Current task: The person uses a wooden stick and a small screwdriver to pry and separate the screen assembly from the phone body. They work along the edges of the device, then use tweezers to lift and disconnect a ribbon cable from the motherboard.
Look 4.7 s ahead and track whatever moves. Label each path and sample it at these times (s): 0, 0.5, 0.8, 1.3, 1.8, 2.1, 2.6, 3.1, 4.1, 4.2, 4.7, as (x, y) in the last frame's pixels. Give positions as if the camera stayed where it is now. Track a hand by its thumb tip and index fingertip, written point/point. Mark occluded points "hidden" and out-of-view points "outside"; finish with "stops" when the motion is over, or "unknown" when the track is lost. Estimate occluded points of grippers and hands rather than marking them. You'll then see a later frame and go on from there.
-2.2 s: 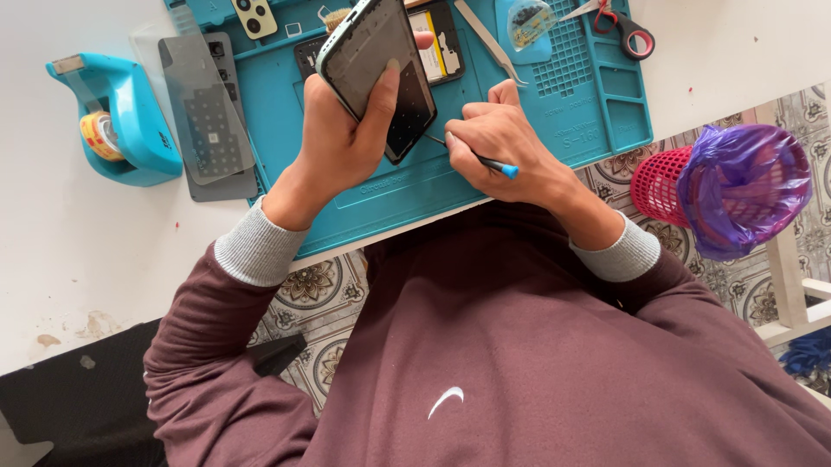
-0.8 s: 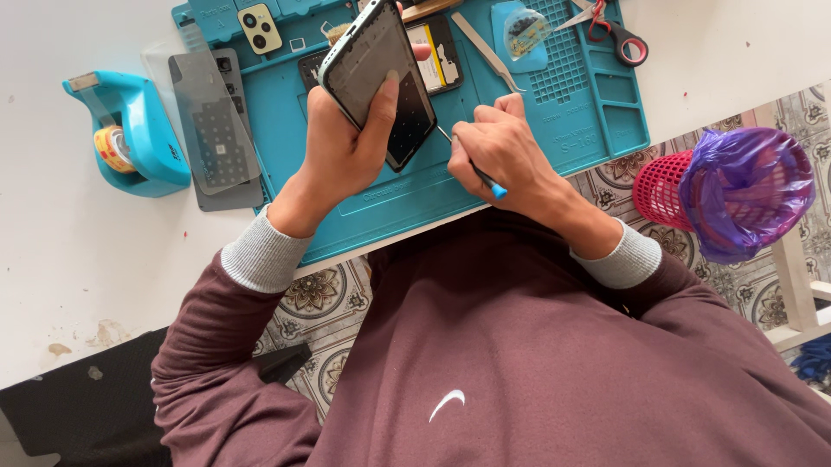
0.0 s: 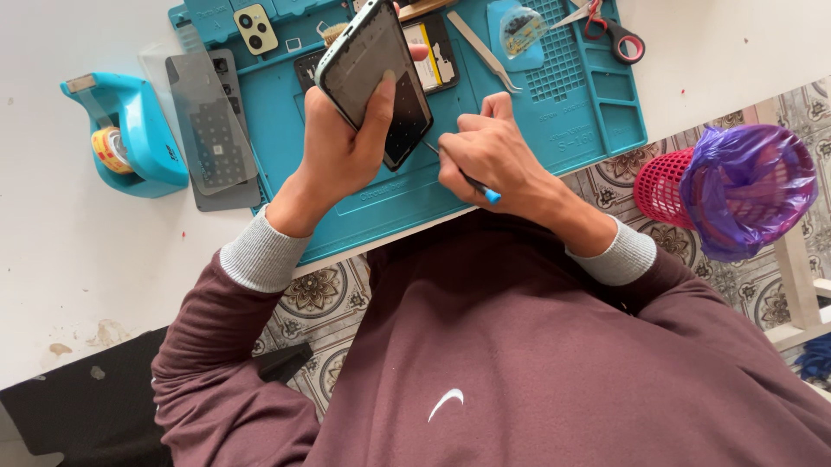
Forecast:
opened phone body with pale green rim: (377, 84) (374, 83) (375, 82) (376, 80) (375, 78) (370, 73) (374, 69) (367, 67) (351, 68) (351, 68) (349, 62)
small black screwdriver with blue cap: (466, 176) (469, 171) (467, 169) (468, 165) (467, 168) (464, 162) (466, 134) (449, 106) (470, 140) (464, 143) (422, 106)
left hand: (386, 78)/(402, 36) (386, 78)/(408, 46) (383, 78)/(407, 47) (385, 78)/(399, 32) (384, 73)/(401, 32) (378, 68)/(383, 15) (383, 70)/(390, 21) (377, 65)/(387, 20) (351, 52)/(368, 22) (351, 51)/(369, 24) (363, 47)/(379, 17)
right hand: (448, 159)/(460, 166) (451, 150)/(467, 162) (448, 146)/(465, 159) (448, 150)/(467, 164) (447, 153)/(465, 166) (450, 144)/(465, 154) (446, 111)/(463, 133) (424, 77)/(438, 97) (447, 121)/(466, 140) (443, 124)/(462, 137) (399, 80)/(422, 94)

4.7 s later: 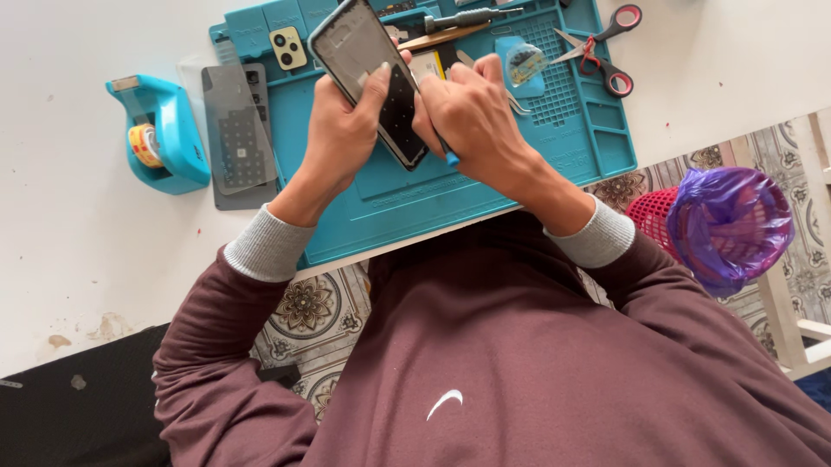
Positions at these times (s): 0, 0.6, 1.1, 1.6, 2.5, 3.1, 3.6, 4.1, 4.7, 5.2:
opened phone body with pale green rim: (370, 82) (391, 90) (393, 98) (402, 112) (403, 111) (355, 91) (339, 76) (362, 86) (369, 79) (372, 85)
small black screwdriver with blue cap: (434, 126) (430, 95) (427, 119) (411, 131) (420, 123) (489, 168) (500, 186) (502, 132) (399, 118) (385, 116)
left hand: (385, 69)/(400, 45) (409, 98)/(415, 106) (410, 110)/(419, 109) (408, 124)/(416, 129) (416, 119)/(416, 133) (342, 52)/(377, 45) (314, 46)/(356, 41) (309, 50)/(384, 32) (270, 35)/(398, 28) (288, 35)/(413, 33)
right hand: (414, 101)/(435, 114) (402, 46)/(425, 71) (400, 74)/(420, 95) (388, 103)/(408, 118) (395, 106)/(414, 116) (467, 157)/(486, 157) (479, 178)/(493, 174) (473, 126)/(483, 118) (396, 140)/(361, 71) (391, 123)/(357, 84)

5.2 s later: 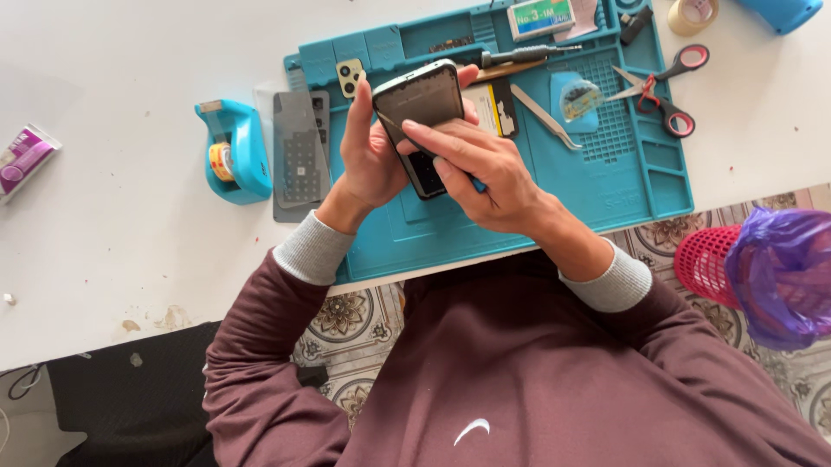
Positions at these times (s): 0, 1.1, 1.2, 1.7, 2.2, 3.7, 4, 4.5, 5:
small black screwdriver with blue cap: (432, 154) (430, 153) (432, 155) (445, 168) (459, 191) (471, 205) (468, 209) (477, 198) (480, 192)
left hand: (351, 79)/(466, 76) (354, 82)/(460, 75) (356, 83)/(458, 79) (370, 84)/(466, 81) (363, 76)/(464, 81) (356, 79)/(465, 96) (359, 87)/(467, 101) (365, 90)/(472, 105) (364, 91)/(471, 110)
right hand: (438, 161)/(410, 125) (434, 161)/(406, 124) (433, 162)/(406, 126) (444, 172)/(418, 146) (452, 193)/(426, 176) (465, 214)/(444, 212) (462, 221)/(443, 214) (475, 209)/(453, 202) (479, 202)/(452, 200)

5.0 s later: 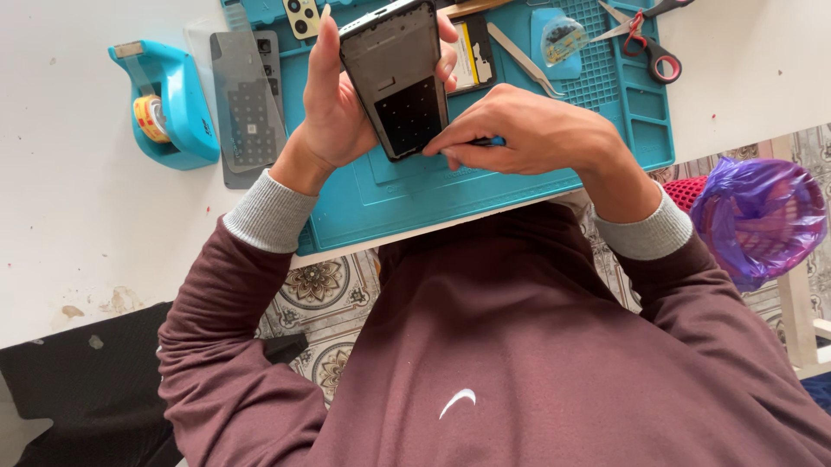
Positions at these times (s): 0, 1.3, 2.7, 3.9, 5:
small black screwdriver with blue cap: (456, 144) (442, 156) (428, 102) (404, 122) (487, 139)
left hand: (315, 19)/(444, 46) (330, 17)/(456, 49) (348, 41)/(426, 56) (329, 30)/(428, 49) (326, 36)/(444, 56)
right hand: (454, 155)/(424, 154) (433, 164)/(407, 156) (410, 102)/(391, 94) (393, 138)/(418, 135) (468, 152)/(455, 148)

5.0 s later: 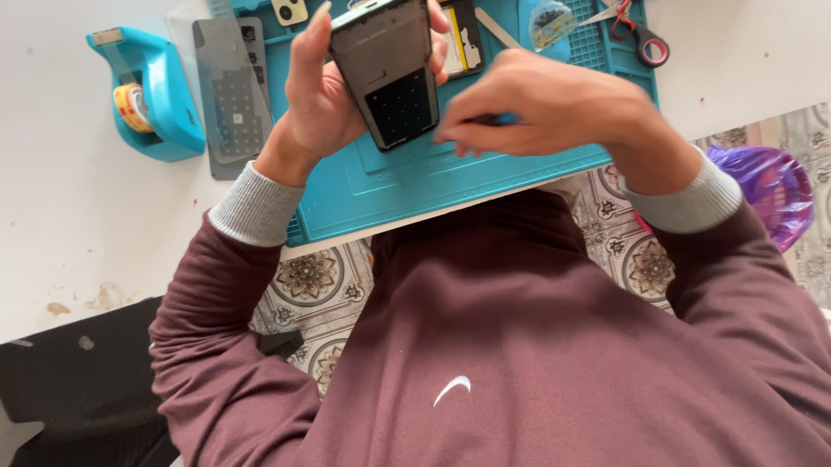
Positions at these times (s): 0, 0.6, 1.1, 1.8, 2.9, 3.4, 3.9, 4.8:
opened phone body with pale green rim: (388, 71) (357, 51) (353, 45) (331, 23) (384, 82) (381, 80) (346, 55) (298, 34)
small black screwdriver with blue cap: (475, 123) (521, 151) (555, 126) (561, 85) stops
wooden toothbrush: outside outside outside outside (574, 64) (560, 95) (509, 158) (444, 177)
left hand: (309, 18)/(431, 40) (254, 21)/(383, 36) (245, 14)/(373, 10) outside (342, 0)/(424, 49) outside/(417, 49) outside/(352, 11) outside
right hand: (457, 139)/(444, 136) (504, 160)/(491, 136) (543, 138)/(542, 116) (474, 3)/outside (563, 97)/(541, 59) (543, 136)/(520, 99) (517, 180)/(487, 135) (462, 199)/(428, 153)

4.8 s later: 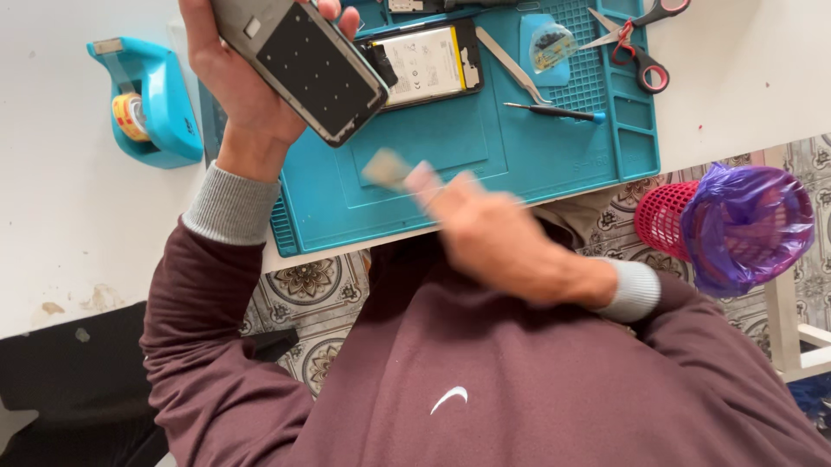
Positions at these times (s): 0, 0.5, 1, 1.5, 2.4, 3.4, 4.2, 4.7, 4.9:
opened phone body with pale green rim: (296, 49) (306, 56) (254, 34) (280, 51) (296, 63) (333, 58) (434, 42) (324, 17) outside
wooden toothbrush: (438, 197) (407, 251) (403, 153) (459, 228) (443, 273) outside outside outside outside
left hand: outside/(291, 9) outside/(298, 21) outside outside/(275, 9) (195, 20)/(261, 10) outside outside/(389, 2) (342, 48)/outside (274, 0)/outside
right hand: (456, 215)/(424, 169) (433, 246)/(387, 207) (412, 200)/(367, 156) (477, 232)/(433, 194) (453, 267)/(414, 245) outside outside outside outside

